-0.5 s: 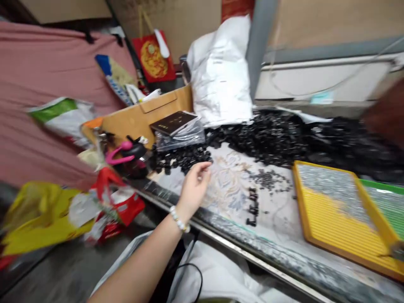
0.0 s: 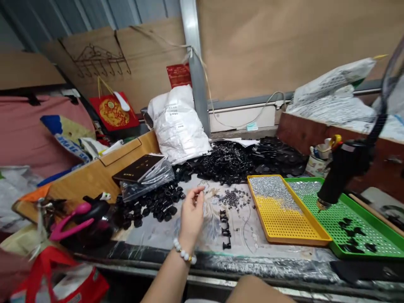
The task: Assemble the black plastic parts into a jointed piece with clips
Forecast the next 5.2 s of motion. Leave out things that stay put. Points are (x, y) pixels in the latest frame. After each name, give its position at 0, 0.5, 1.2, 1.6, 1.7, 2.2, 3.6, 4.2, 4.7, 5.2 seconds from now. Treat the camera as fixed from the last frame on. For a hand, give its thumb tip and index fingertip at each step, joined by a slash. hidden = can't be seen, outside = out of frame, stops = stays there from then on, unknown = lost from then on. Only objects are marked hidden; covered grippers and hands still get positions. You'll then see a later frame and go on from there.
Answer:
black jointed plastic bracket with knobs: (225, 230) (225, 230) (216, 221) (215, 224) (215, 226) (223, 236) (182, 211) (220, 228) hidden hidden
left hand: (203, 191)/(205, 187) (203, 246)/(208, 248) (216, 217)/(214, 214) (214, 222)/(215, 217) (213, 223)/(215, 220) (224, 233)/(225, 228) (188, 207)/(187, 207) (217, 223)/(218, 221) unknown

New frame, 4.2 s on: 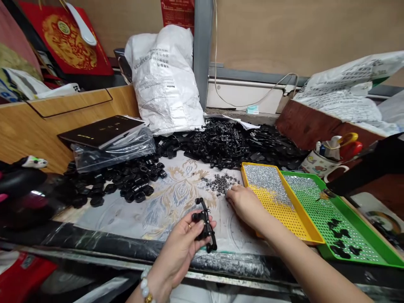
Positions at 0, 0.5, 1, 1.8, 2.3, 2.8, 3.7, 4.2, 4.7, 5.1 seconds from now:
black jointed plastic bracket with knobs: (206, 224) hidden hidden (169, 212) (164, 215) (177, 220) (168, 233) (198, 232) (207, 228) (193, 229)
black oval plastic plate: hidden hidden hidden hidden (174, 155) (184, 184) (180, 211) stops
black oval plastic plate: hidden hidden (277, 198) (220, 214) stops
right hand: (231, 197)/(230, 202) (259, 156)/(258, 156) (260, 150)/(258, 150) (192, 180)/(182, 175) (178, 155)/(180, 158) (183, 218)/(180, 221) (197, 212)/(189, 212) (197, 234)/(197, 239) (202, 240)/(201, 245) (227, 202)/(227, 207)

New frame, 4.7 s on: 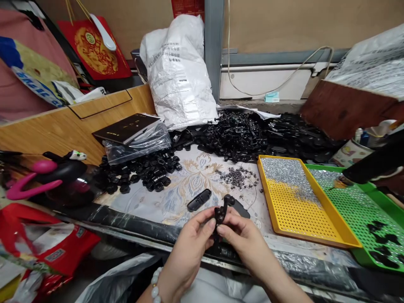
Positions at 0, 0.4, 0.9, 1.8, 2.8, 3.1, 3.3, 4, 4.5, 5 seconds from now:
black jointed plastic bracket with knobs: (222, 216) (209, 216) (210, 212) (216, 208) (219, 214) (226, 224) (227, 225) (232, 212) (235, 213) (254, 207)
left hand: (217, 218)/(217, 210) (209, 215)/(208, 216) (206, 211)/(212, 208) (218, 215)/(220, 208) (218, 216)/(220, 212) (224, 220)/(224, 221) (222, 218)/(221, 208) (215, 210)/(216, 204) (226, 219)/(229, 216) (204, 202)/(206, 197)
right hand: (217, 228)/(217, 232) (243, 194)/(243, 198) (241, 200)/(240, 202) (229, 225)/(225, 225) (231, 224)/(229, 229) (228, 218)/(228, 225) (228, 220)/(227, 226) (227, 216)/(226, 214) (235, 209)/(232, 209) (250, 208)/(247, 204)

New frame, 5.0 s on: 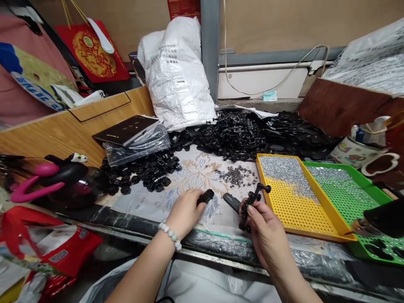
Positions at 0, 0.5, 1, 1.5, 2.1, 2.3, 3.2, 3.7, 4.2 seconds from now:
black jointed plastic bracket with knobs: (250, 205) (246, 210) (236, 215) (232, 215) (234, 218) (233, 218) (231, 221) (233, 221) (227, 228)
black oval plastic plate: (205, 198) (220, 213) (217, 213) (219, 212) (225, 219) (224, 219) (223, 216) (223, 215) (219, 218)
left hand: (202, 201)/(205, 196) (217, 206)/(220, 198) (218, 208)/(215, 194) (223, 214)/(218, 195) (228, 224)/(225, 204) (229, 225)/(225, 204) (224, 217)/(223, 198) (230, 220)/(225, 199) (222, 223)/(220, 202)
right hand: (246, 205)/(244, 202) (242, 210)/(239, 205) (233, 216)/(231, 212) (227, 220)/(226, 218) (228, 219)/(229, 219) (227, 222)/(229, 218) (223, 219)/(228, 221) (226, 217)/(231, 223) (224, 219)/(230, 224)

